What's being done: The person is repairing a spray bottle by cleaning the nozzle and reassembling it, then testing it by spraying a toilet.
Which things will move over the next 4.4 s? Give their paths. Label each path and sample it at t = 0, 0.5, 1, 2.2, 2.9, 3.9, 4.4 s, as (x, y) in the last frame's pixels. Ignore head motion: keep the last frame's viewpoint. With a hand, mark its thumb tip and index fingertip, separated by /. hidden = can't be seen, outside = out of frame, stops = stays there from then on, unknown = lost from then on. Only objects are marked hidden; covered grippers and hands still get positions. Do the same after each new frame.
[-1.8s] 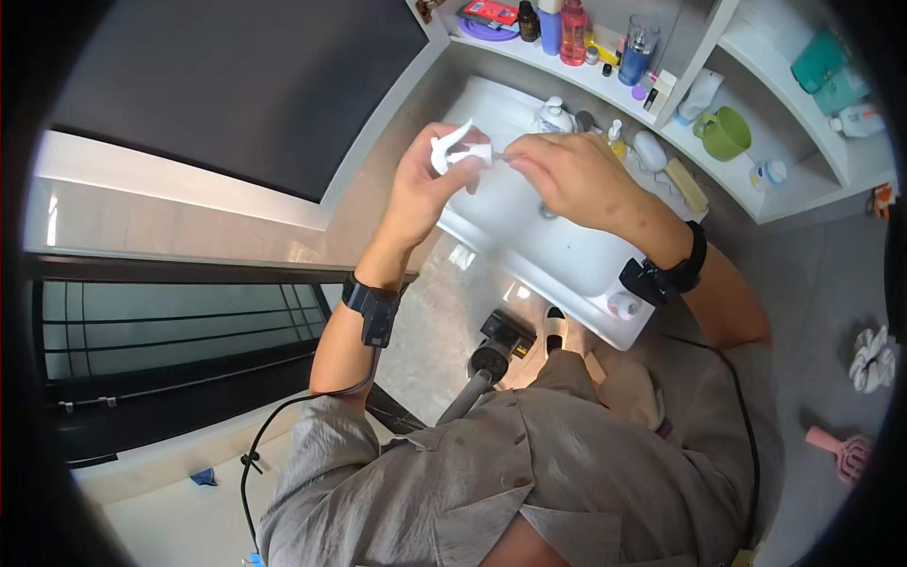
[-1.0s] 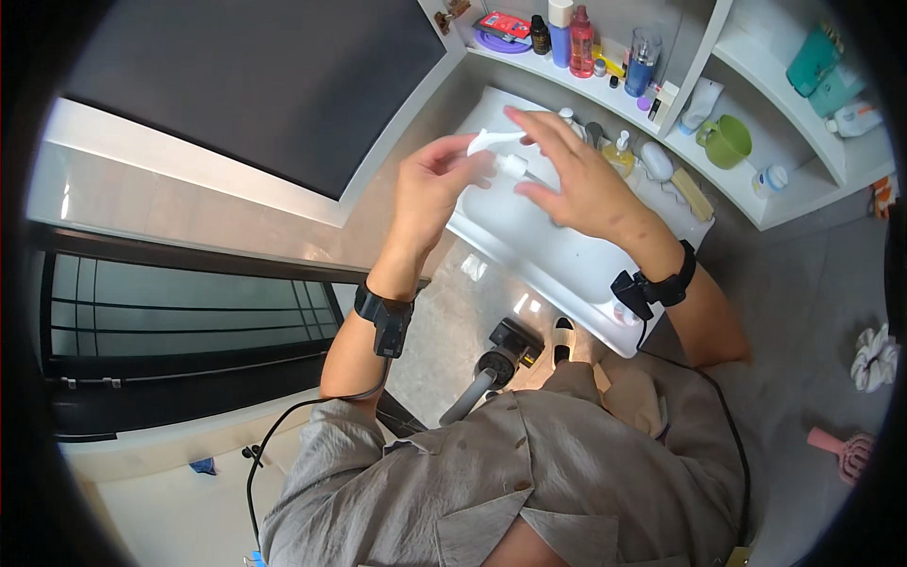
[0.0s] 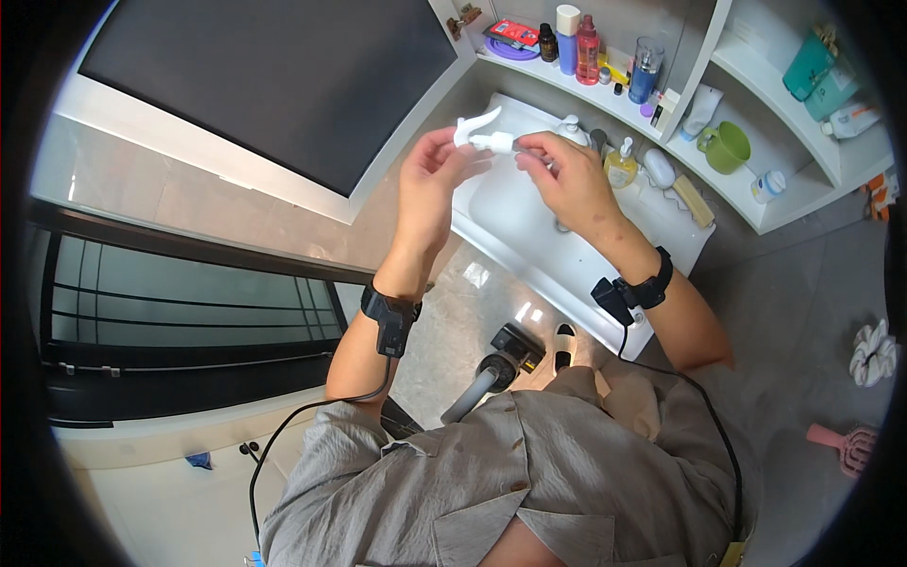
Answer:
white trigger spray head: (479, 135) (470, 151) (478, 159) (466, 158) (460, 174) (458, 169) (452, 161)
clear dip tube with pump stem: (536, 155) (514, 155) hidden (520, 163) (521, 181) (526, 171) (510, 166)
left hand: (469, 147)/(468, 132) (466, 153)/(473, 137) (473, 165)/(478, 145) (461, 172)/(468, 158) (468, 192)/(460, 159) (445, 187)/(461, 159) (437, 174)/(459, 145)
right hand: (520, 163)/(523, 141) (528, 169)/(530, 154) (540, 182)/(545, 171) (535, 171)/(541, 166) (534, 189)/(526, 177) (539, 184)/(520, 160) (519, 185)/(504, 156)

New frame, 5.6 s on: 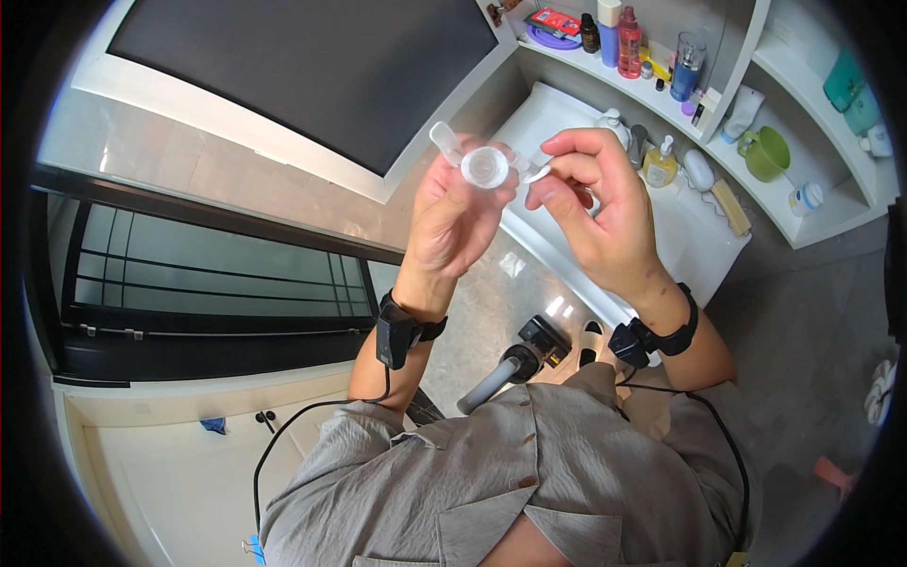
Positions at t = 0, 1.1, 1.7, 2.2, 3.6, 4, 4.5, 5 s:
white trigger spray head: (473, 160) (486, 167) (493, 173) (496, 175) (512, 206) (515, 188) (501, 178) (506, 197)
clear dip tube with pump stem: (537, 173) (541, 182) (537, 184) (547, 182) hidden hidden (547, 195) (549, 209)
left hand: (461, 182)/(473, 141) (462, 178)/(492, 150) (476, 182)/(499, 154) (491, 184)/(498, 161) (531, 234)/(515, 195) (518, 206)/(517, 184) (493, 183)/(511, 178) (529, 228)/(519, 178)
right hand: (542, 184)/(550, 151) (567, 194)/(551, 154) (577, 209)/(559, 161) (574, 204)/(577, 183) (554, 231)/(555, 218) (561, 211)/(559, 207) (566, 204)/(568, 199) (578, 231)/(577, 215)

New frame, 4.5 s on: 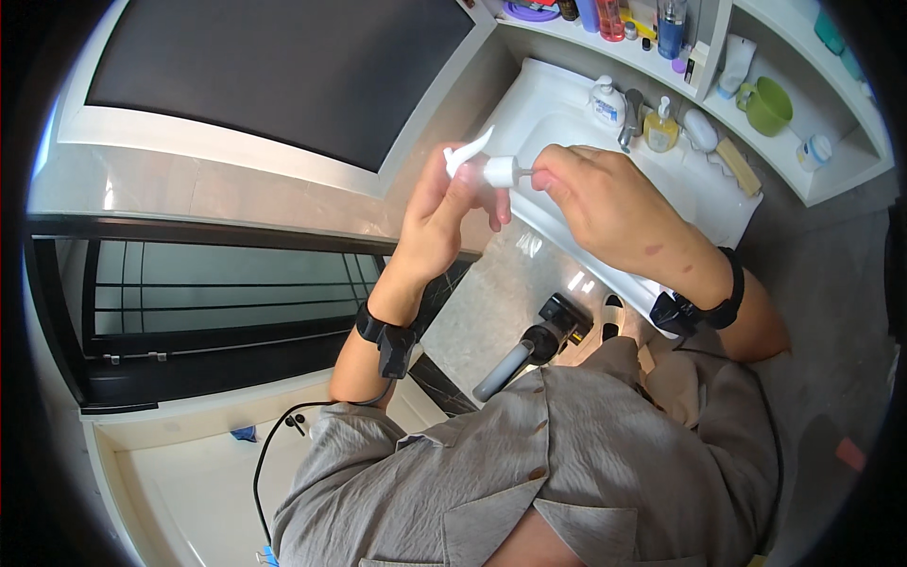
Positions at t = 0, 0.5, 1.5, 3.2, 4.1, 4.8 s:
white trigger spray head: (478, 160) (485, 179) (462, 218) (479, 266) (451, 293) (394, 443)
clear dip tube with pump stem: (526, 172) (531, 186) (502, 229) hidden (488, 296) (412, 455)
left hand: (468, 167)/(489, 159) (512, 209)/(498, 158) (490, 235)/(478, 201) (508, 282)/(489, 252) (479, 307)/(450, 283) (413, 460)/(394, 438)
right hand: (546, 178)/(549, 173) (563, 205)/(561, 189) (530, 243)/(524, 233) (522, 279)/(520, 273) (505, 296)/(511, 300) (422, 468)/(430, 461)

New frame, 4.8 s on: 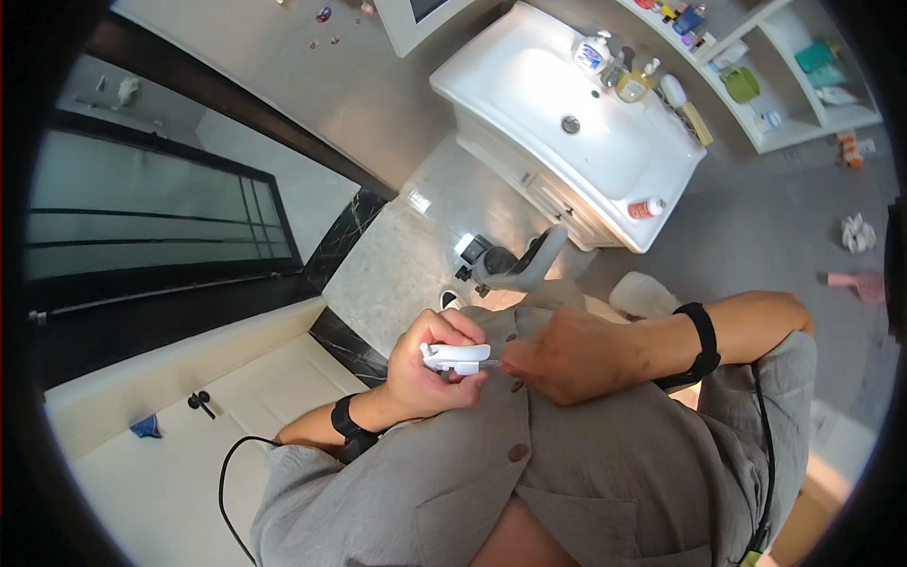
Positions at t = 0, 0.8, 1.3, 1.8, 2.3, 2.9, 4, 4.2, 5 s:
white trigger spray head: (455, 357) (548, 376) (578, 395) (559, 414) (572, 384) (649, 321) (749, 454) (725, 472) (770, 480)
clear dip tube with pump stem: (493, 364) (575, 392) (601, 410) (582, 428) (602, 399) (732, 341) (720, 506) (718, 504) (734, 525)
left hand: (486, 377)/(461, 344) (566, 395)/(554, 368) (591, 414)/(584, 392) (573, 430)/(568, 411) (587, 396)/(581, 381) (671, 333)/(655, 318) (756, 454)/(754, 442) (725, 477)/(732, 465) (753, 490)/(780, 471)
right hand: (518, 378)/(527, 363) (586, 410)/(586, 402) (611, 423)/(621, 421) (589, 442)/(598, 437) (611, 411)/(615, 406) (683, 362)/(682, 341) (735, 471)/(733, 479) (724, 488)/(714, 489) (758, 502)/(752, 504)

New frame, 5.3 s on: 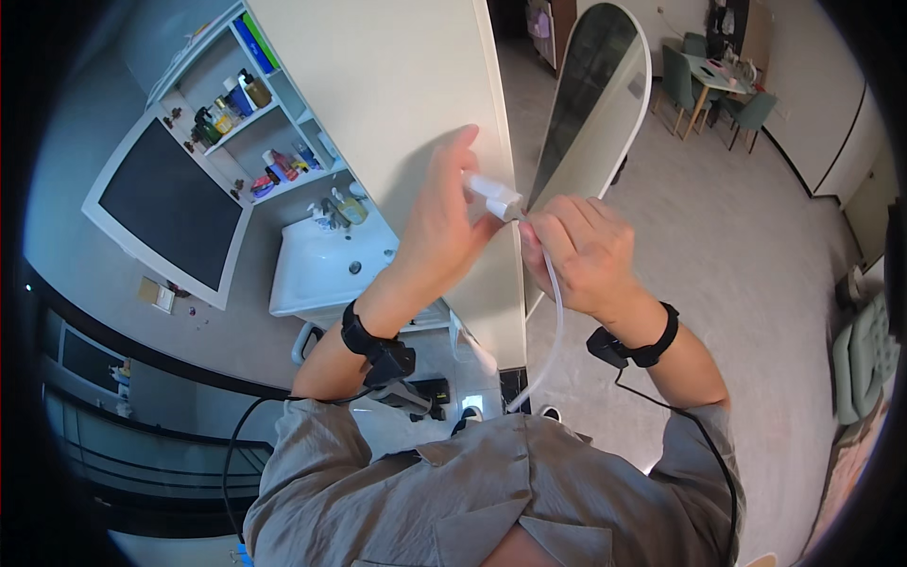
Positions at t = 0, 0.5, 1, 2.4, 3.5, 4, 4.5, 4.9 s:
white trigger spray head: (495, 196) (454, 199) hidden (460, 184) (414, 192) (396, 199) (398, 209) (401, 218)
clear dip tube with pump stem: (556, 293) (476, 290) (420, 323) (428, 346) hidden (352, 335) (369, 362) (371, 349)
left hand: (503, 216)/(486, 149) (467, 182)/(456, 144) (442, 219)/(453, 179) (446, 217)/(454, 202) (440, 236)/(435, 234) (420, 250)/(409, 236) (439, 237)/(395, 229) (435, 240)/(400, 227)
right hand: (526, 226)/(546, 232) (466, 217)/(495, 230) (450, 237)/(463, 251) (417, 337)/(429, 292) (376, 340)/(432, 307) (325, 327)/(390, 312) (368, 352)/(404, 323) (369, 331)/(410, 301)

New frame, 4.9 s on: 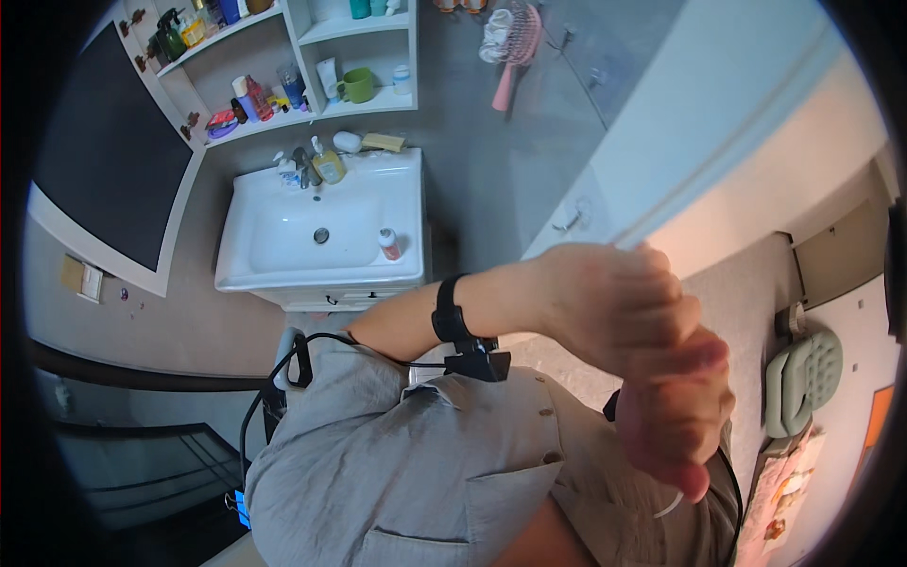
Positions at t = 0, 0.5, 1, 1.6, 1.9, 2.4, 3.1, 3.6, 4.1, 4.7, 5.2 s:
white trigger spray head: (632, 293) (641, 315) (654, 338) (698, 339) (718, 329) (751, 334) hidden hidden (808, 314) stops
clear dip tube with pump stem: (673, 503) (731, 392) (710, 364) (752, 348) (757, 339) (760, 370) (760, 367) (764, 333) (789, 342) (794, 348) (795, 333)
left hand: (671, 334)/(713, 350) (639, 297)/(705, 266) (648, 296)/(731, 291) (697, 309)/(743, 317) (708, 305)/(756, 306) (738, 314)/(780, 315) (766, 308)/(798, 308) (770, 307)/(791, 304) (803, 333)/(832, 298) (810, 322)/(809, 296) (812, 321)/(806, 290)
right hand: (706, 495)/(667, 424) (712, 380)/(710, 354) (664, 351)/(681, 337) (727, 352)/(732, 335) (740, 347)/(744, 329) (753, 359)/(765, 350) (768, 338)/(777, 329) (770, 316)/(772, 306) (795, 330)/(798, 319) (800, 340)/(805, 328) (798, 334)/(801, 318)

